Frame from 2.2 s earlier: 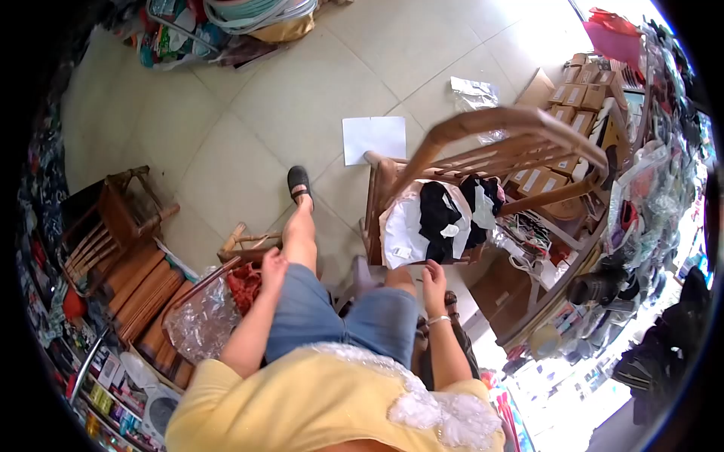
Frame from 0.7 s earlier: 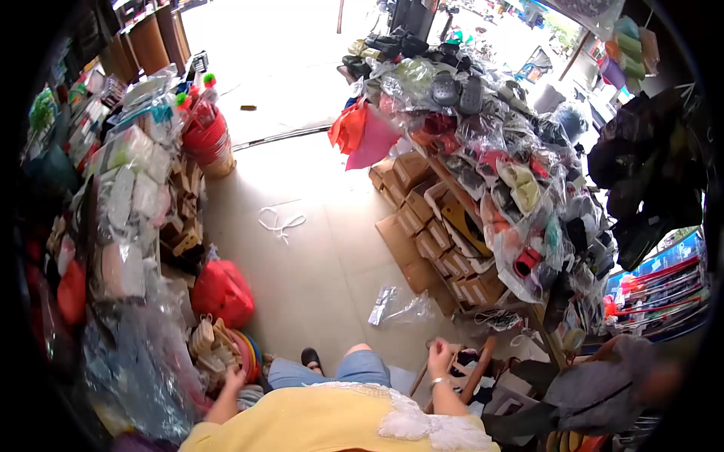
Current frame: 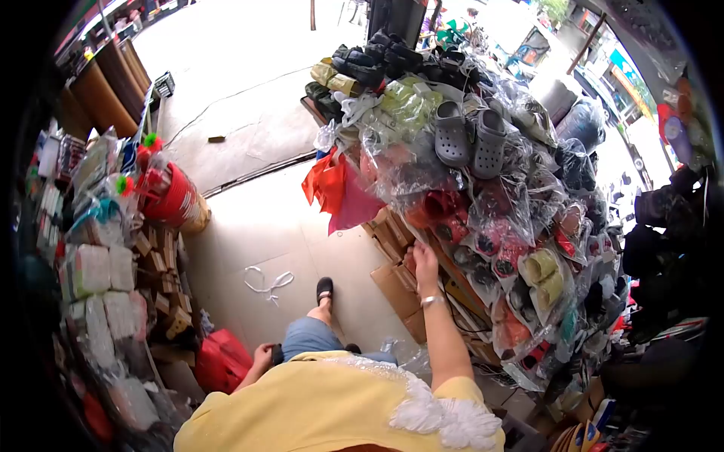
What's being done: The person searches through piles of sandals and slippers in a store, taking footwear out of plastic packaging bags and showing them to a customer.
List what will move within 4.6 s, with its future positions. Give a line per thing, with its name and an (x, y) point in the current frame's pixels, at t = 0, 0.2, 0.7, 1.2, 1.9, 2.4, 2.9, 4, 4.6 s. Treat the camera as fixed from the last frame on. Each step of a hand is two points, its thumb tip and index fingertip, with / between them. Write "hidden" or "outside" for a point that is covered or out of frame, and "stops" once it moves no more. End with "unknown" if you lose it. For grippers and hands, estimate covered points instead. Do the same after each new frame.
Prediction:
pair of grey clogs: (469, 140) (469, 140) (469, 140) (470, 146) (510, 124) stops
dark red sandals in clear bag: hidden (408, 192) (408, 192) (408, 192) (418, 190) (422, 180) (453, 334) (450, 287) (458, 245)
clear plastic cover sheet: (402, 153) (402, 151) (539, 111) (556, 173) stops
left hand: (272, 346)/(273, 342) (272, 250)/(271, 246) (374, 140)/(378, 134) (454, 131)/(456, 121) (439, 98)/(449, 97) (447, 17)/(444, 19) (468, 55)/(450, 59) (490, 254)/(489, 271) (479, 214)/(481, 223)
right hand: (417, 247)/(415, 243) (435, 176)/(427, 181) (572, 113)/(577, 111) (474, 146)/(502, 138) (402, 191)/(395, 195) (420, 168)/(428, 174) (414, 325)/(420, 331) (405, 288)/(420, 306) (429, 313)/(427, 305)

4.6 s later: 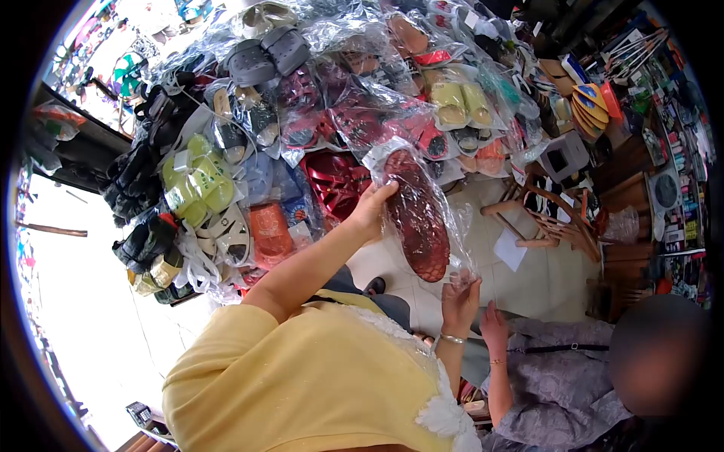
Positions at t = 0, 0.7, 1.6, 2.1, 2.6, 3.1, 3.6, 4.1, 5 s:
dark red sandals in clear bag: (415, 215) (408, 236) (370, 228) (277, 232) (286, 198) (283, 190) (288, 232) (288, 232) hidden
purple sandals in clear bag: (356, 113) (356, 113) (356, 113) (356, 113) (358, 112) (355, 108) (343, 126) (269, 242) (265, 231)
left hand: (396, 183)/(402, 178) (398, 204)/(406, 201) (359, 234)/(354, 210) (278, 246)/(262, 230) (292, 211)/(264, 194) (307, 220)/(278, 212) (354, 198)/(316, 181) (269, 282)/(258, 262) (270, 275)/(253, 257)
right hand: (481, 280)/(473, 278) (413, 283)/(421, 268) (380, 280)/(390, 260) (333, 275)/(327, 270) (347, 136)/(347, 112) (338, 117)/(341, 99) (366, 146)/(357, 120) (322, 215)/(299, 193) (346, 215)/(329, 204)

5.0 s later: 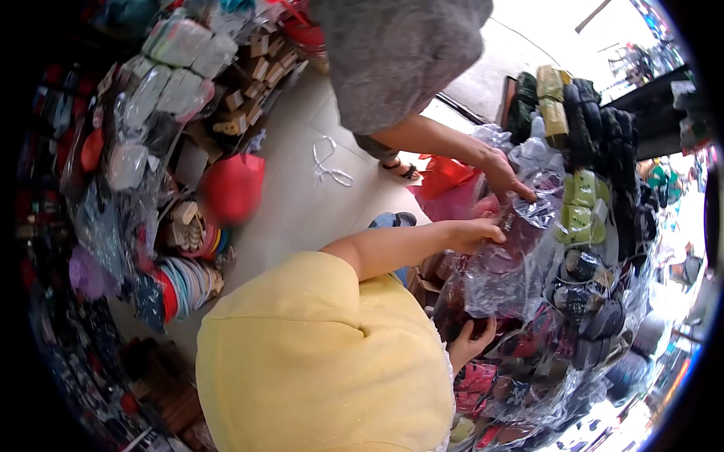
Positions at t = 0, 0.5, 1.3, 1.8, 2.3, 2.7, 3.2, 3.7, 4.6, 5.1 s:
white plastic string: (329, 164) (329, 164) (329, 164) (329, 164) (280, 197) (267, 266) (262, 370) (303, 437) hidden hidden
left hand: (502, 240)/(519, 231) (369, 256)/(373, 243) (257, 228)/(258, 218) (262, 206)/(263, 201) (274, 228)/(273, 207) (241, 258)/(243, 263) (255, 374)/(257, 370) (288, 440)/(289, 437) (335, 424)/(334, 421) (327, 419)/(327, 415)
right hand: (474, 323)/(492, 318) (382, 299)/(380, 295) (303, 192)/(305, 189) (312, 179)/(315, 173) (277, 215)/(277, 214) (288, 268)/(292, 267) (258, 389)/(273, 389) (311, 451)/(308, 447) (338, 449)/(343, 447) (344, 450)/(349, 447)

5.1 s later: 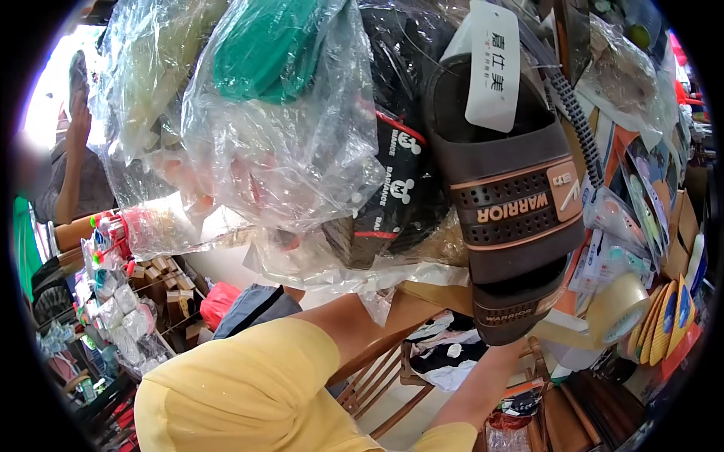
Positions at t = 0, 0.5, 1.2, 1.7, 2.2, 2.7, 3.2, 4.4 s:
left hand: (424, 306)/(425, 302) (366, 312)/(375, 302) (178, 278)/(181, 272) (198, 275)/(202, 269) (167, 236)/(171, 230) (135, 237)/(137, 233) (132, 237)/(136, 232) (114, 175)/(118, 169)
right hand: (555, 287)/(550, 273) (450, 332)/(447, 335) unknown

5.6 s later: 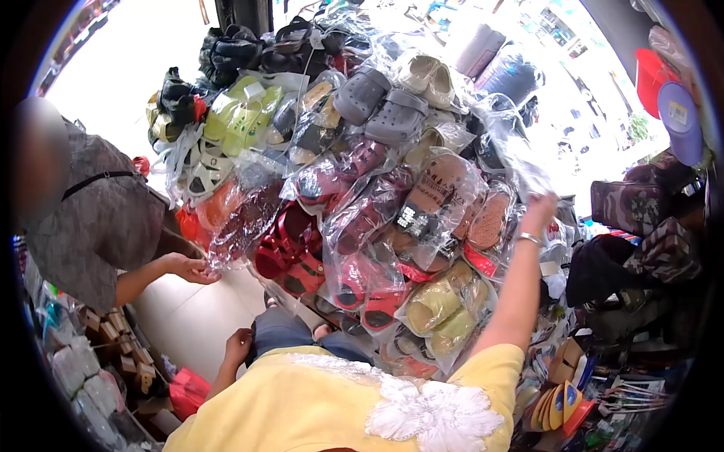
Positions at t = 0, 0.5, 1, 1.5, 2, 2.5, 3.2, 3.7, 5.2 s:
bagged tan slippers with green strap and red header: (490, 220) (491, 221) (521, 213) (283, 133) (198, 198) stops
clear plastic cover sheet: (518, 153) (536, 195) hidden hidden hidden hidden hidden hidden hidden
left hand: (249, 336)/(250, 330) (271, 328)/(270, 320) (260, 325)/(260, 318) (251, 318)/(251, 311) (248, 333)/(248, 327) (256, 321)/(257, 315) (255, 329)/(255, 323) (254, 336)/(254, 334) (253, 331)/(254, 328)
right hand: (544, 192)/(540, 190) (487, 231)/(516, 224) (532, 234)/(539, 231) (395, 174)/(379, 167) (345, 224)/(340, 212) (375, 258)/(372, 247) (387, 227)/(391, 211) (386, 231)/(390, 215) (416, 214)/(436, 203)

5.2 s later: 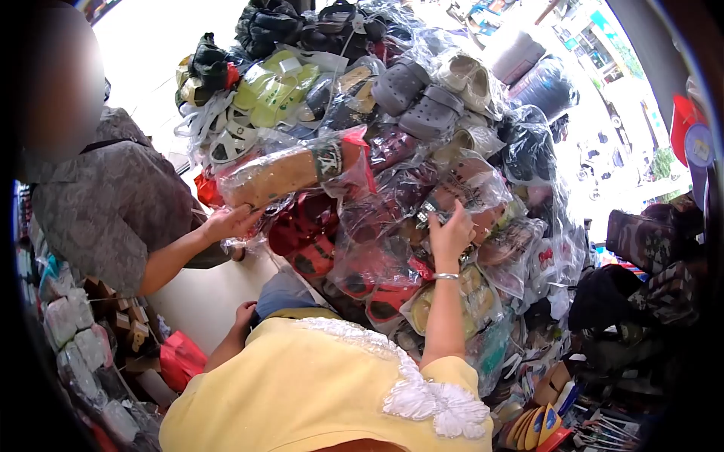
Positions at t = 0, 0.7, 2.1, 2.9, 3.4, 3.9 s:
bagged tan slippers with black strap: (458, 201) (337, 156) (320, 162) stops
bagged tan LV slippers with red header: hidden (455, 224) (458, 193) (359, 165) stops
brown slippers in clear bag: (509, 245) (509, 245) (509, 245) (509, 245) (507, 241) (455, 183)
right hand: (438, 213)/(459, 204) (403, 165)/(398, 160) (458, 214)/(474, 206) (468, 211)/(485, 205) (503, 243)/(509, 247) (462, 221)/(471, 203)

